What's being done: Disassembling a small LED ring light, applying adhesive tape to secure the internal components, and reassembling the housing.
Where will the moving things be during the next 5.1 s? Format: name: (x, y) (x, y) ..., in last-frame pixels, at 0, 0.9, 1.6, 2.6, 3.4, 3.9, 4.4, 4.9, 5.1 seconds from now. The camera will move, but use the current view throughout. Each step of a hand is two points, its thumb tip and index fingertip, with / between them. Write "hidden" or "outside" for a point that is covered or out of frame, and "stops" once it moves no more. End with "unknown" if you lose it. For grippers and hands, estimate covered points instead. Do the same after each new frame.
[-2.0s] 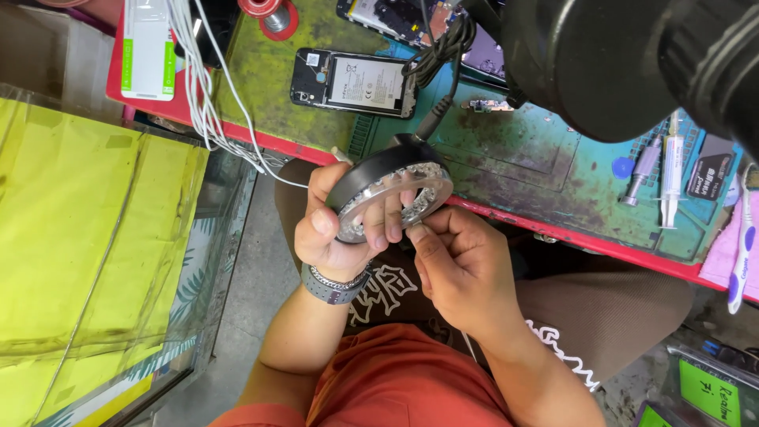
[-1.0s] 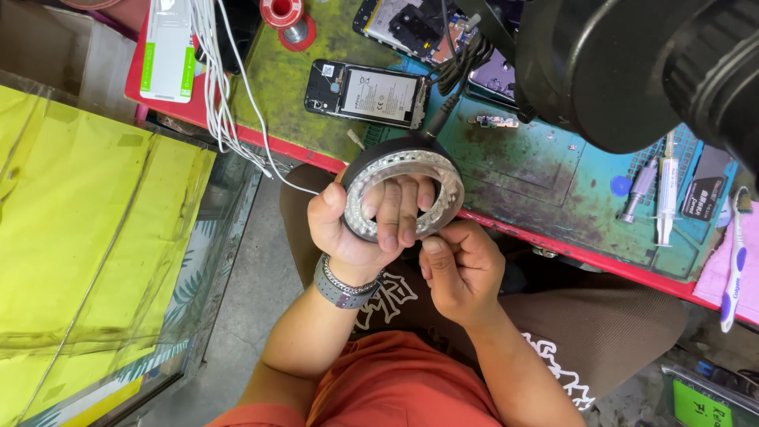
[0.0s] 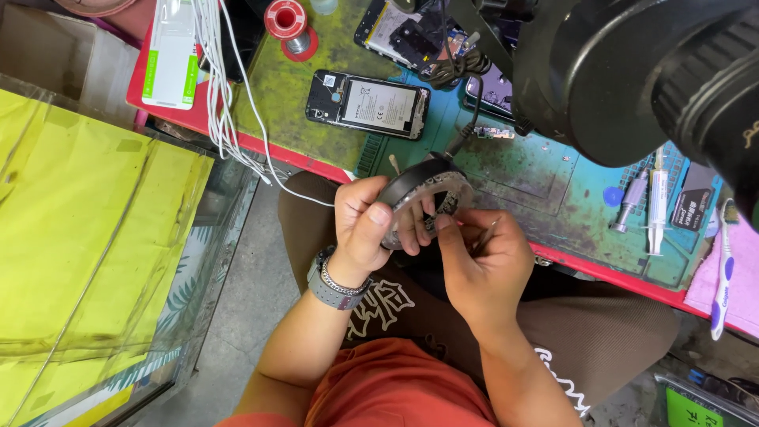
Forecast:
black ring light housing with cable: (417, 199) (426, 194) (421, 201) (430, 205) (438, 195) (434, 197) (427, 192) (412, 186) (413, 183)
clear plastic ring cover: (428, 211) (429, 208) (417, 217) (435, 218) (440, 205) (441, 203) (433, 199) (420, 191) (420, 190)
LED ring circuit board: (425, 208) (425, 199) (420, 208) (429, 212) (439, 201) (438, 201) (431, 197) (417, 189) (418, 188)
thin metal pry tool: (483, 240) (488, 249) (483, 265) hidden (498, 263) (424, 264) (413, 253) (400, 242) (402, 244)
left hand: (386, 208)/(418, 215) (366, 165)/(387, 213) (364, 174)/(387, 222) (401, 164)/(400, 212) (392, 164)/(404, 212) (389, 172)/(412, 210) (385, 190)/(404, 211) (366, 197)/(387, 183) (363, 191)/(389, 207)
right hand: (447, 217)/(462, 214) (459, 223)/(465, 241) (448, 240)/(451, 216) (455, 233)/(461, 194) (474, 253)/(510, 223) (445, 284)/(433, 256) (433, 286)/(427, 245) (410, 271)/(413, 233) (414, 274)/(413, 229)

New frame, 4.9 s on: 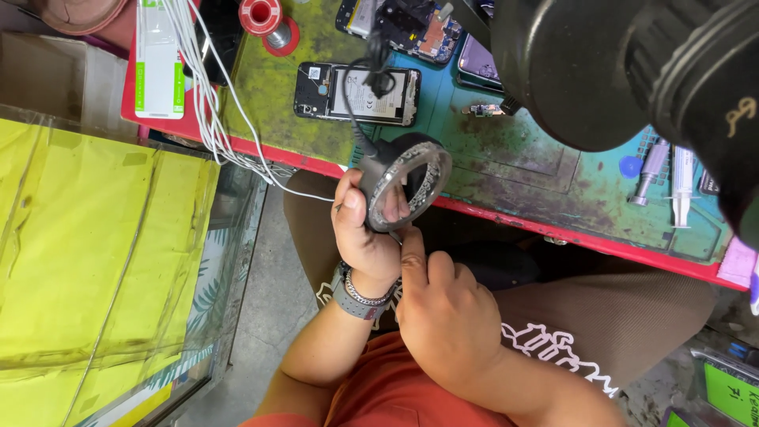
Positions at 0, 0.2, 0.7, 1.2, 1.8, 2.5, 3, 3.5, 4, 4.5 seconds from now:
black ring light housing with cable: (401, 181) (402, 179) (395, 183) (419, 196) (410, 194) (391, 197) (392, 200) (397, 210) (396, 213) (392, 192)
clear plastic ring cover: (410, 186) (412, 185) (409, 186) (428, 206) (426, 214) (498, 216) (536, 207) (530, 215) (533, 221) hidden
LED ring circuit board: (407, 185) (408, 184) (401, 185) (424, 201) (414, 197) (391, 198) (392, 200) (397, 212) (397, 217) (400, 194)
thin metal pry tool: (397, 240) (399, 242) (405, 248) (412, 255) (434, 291) (559, 281) (596, 257) (592, 264) (592, 266) hidden
left hand: (353, 198)/(374, 181) (349, 193)/(379, 206) (341, 191)/(382, 219) (370, 189)/(399, 219) (359, 179)/(385, 211) (333, 177)/(365, 208) (339, 189)/(364, 208) (370, 204)/(365, 217) (379, 213)/(378, 220) (351, 201)/(384, 198)
right hand: (411, 269)/(411, 229) (415, 272)/(410, 225) (420, 273)/(404, 234) (421, 247)/(416, 232) (415, 261)/(423, 244) (533, 267)/(521, 247) (586, 238)/(561, 221) (583, 244)/(557, 228) (584, 245)/(559, 229) (691, 260)/(689, 295)

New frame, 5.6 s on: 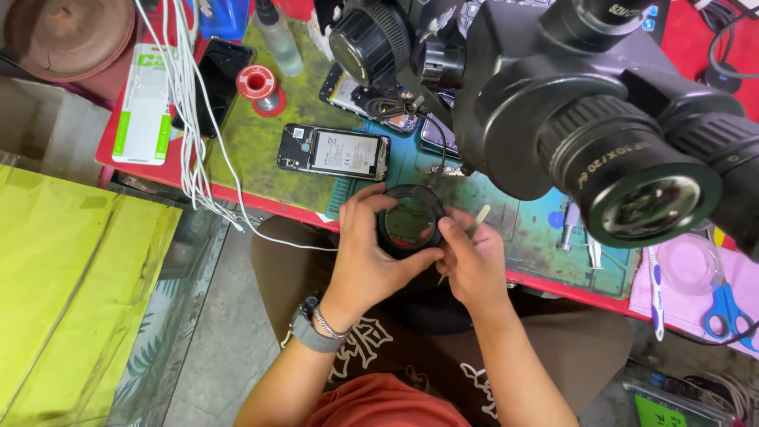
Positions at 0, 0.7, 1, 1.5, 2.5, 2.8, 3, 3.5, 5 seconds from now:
black ring light housing with cable: (409, 222) (390, 244) (393, 247) (405, 258) (390, 262) (400, 262) (400, 261) (396, 262) (395, 268)
LED ring circuit board: hidden (400, 245) (399, 249) (412, 261) (413, 272) (459, 256) (467, 253) (449, 265) (399, 271)
thin metal pry tool: (467, 238) (452, 269) (445, 283) (431, 311) (452, 365) (522, 322) (527, 312) (498, 317) (429, 364)
left hand: (440, 259)/(391, 206) (400, 227)/(418, 213) (406, 232)/(429, 215) (417, 242)/(440, 233) (417, 250)/(444, 243) (424, 249)/(436, 257) (418, 248)/(431, 252) (421, 250)/(440, 221) (421, 256)/(443, 230)
right hand: (444, 219)/(435, 211) (400, 283)/(419, 240) (412, 294)/(402, 272) (408, 309)/(409, 290) (417, 323)/(424, 305) (480, 299)/(483, 287) (491, 301)/(483, 284) (466, 315)/(472, 299) (410, 323)/(401, 302)

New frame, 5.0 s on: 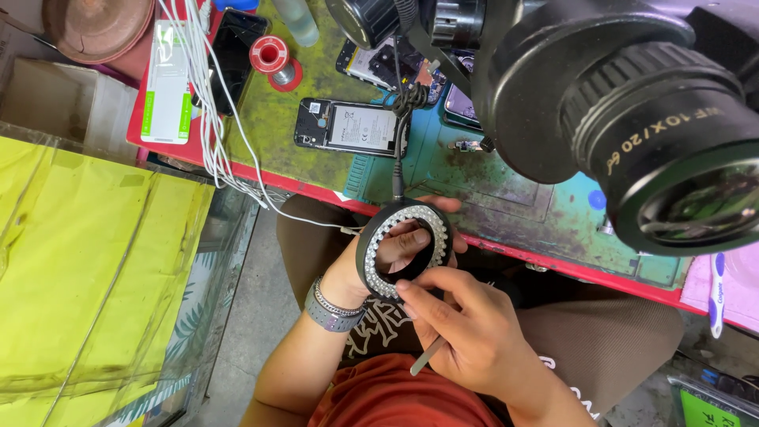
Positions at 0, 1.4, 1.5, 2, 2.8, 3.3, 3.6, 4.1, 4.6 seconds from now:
black ring light housing with cable: (403, 248) (410, 262) (414, 262) (412, 253) (422, 231) (421, 230) (420, 229) (444, 225) (497, 204)
LED ring circuit board: (406, 251) (413, 265) (416, 265) (419, 255) hidden hidden hidden hidden (497, 201)
thin metal pry tool: (432, 350) (449, 323) (451, 322) (471, 291) (520, 268) (506, 258) (500, 251) (517, 267) (490, 245)
left hand: (431, 235)/(458, 208) (441, 248)/(462, 225) (443, 248)/(466, 225) (432, 240)/(457, 208) (407, 212)/(421, 180) (402, 205)/(417, 178) (404, 204)/(417, 177) (421, 204)/(436, 174) (451, 210)/(451, 191)
right hand: (415, 307)/(404, 284) (409, 307)/(436, 236) (409, 305)/(436, 234) (418, 300)/(438, 218) (459, 254)/(460, 214) (442, 252)/(440, 224) (439, 250)/(438, 224) (450, 255)/(457, 238) (481, 226)/(483, 216)

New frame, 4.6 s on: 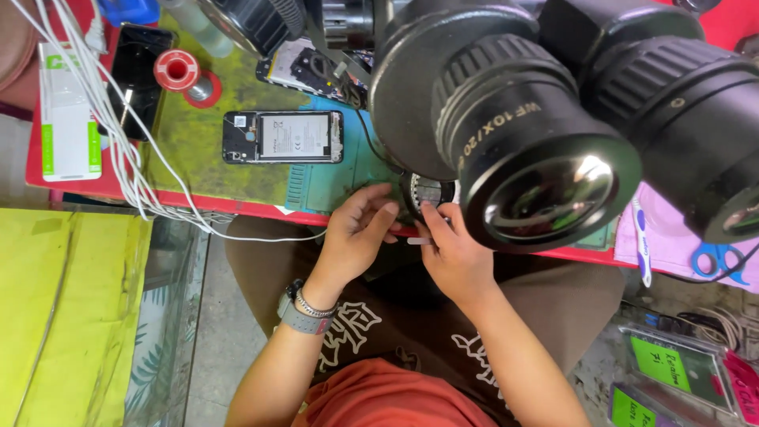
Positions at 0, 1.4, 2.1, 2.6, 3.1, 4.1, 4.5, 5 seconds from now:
black ring light housing with cable: (432, 197) (396, 202) (422, 206) (440, 209) (435, 220) (433, 219) (396, 212) (325, 232)
LED ring circuit board: (434, 193) (396, 200) (411, 197) (420, 196) (423, 209) (418, 208) (382, 205) (316, 230)
thin metal pry tool: (422, 241) (481, 187) (504, 199) stops
left hand: (392, 208)/(391, 189) (369, 223)/(372, 208) (416, 221)/(406, 228) (418, 218)/(410, 221) (411, 222)/(407, 220) (397, 237)/(399, 228) (383, 259)/(388, 237) (292, 254)/(316, 229)
right hand: (423, 220)/(423, 210) (491, 201)/(484, 186) (440, 216)/(433, 205) (421, 229)/(436, 192) (412, 230)/(431, 175) (413, 225)/(438, 177) (379, 277)/(409, 172) (329, 278)/(283, 199)

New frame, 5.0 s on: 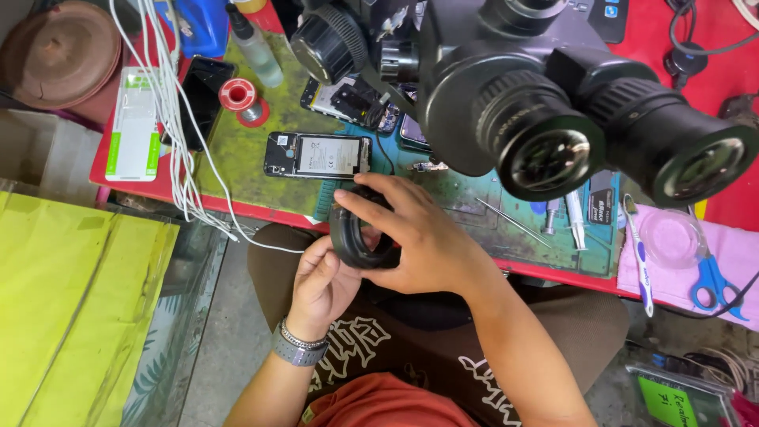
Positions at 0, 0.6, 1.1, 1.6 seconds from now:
black ring light housing with cable: (366, 228) (358, 225) (418, 225) (424, 220)
LED ring circuit board: (352, 231) (342, 226) (394, 217) (419, 214)
left hand: (329, 251)/(351, 231) (311, 226)/(342, 217) (393, 252)/(396, 219) (424, 248)/(440, 228)
right hand: (363, 273)/(335, 196) (361, 271)/(327, 180) (400, 262)/(439, 188) (421, 243)/(451, 181)

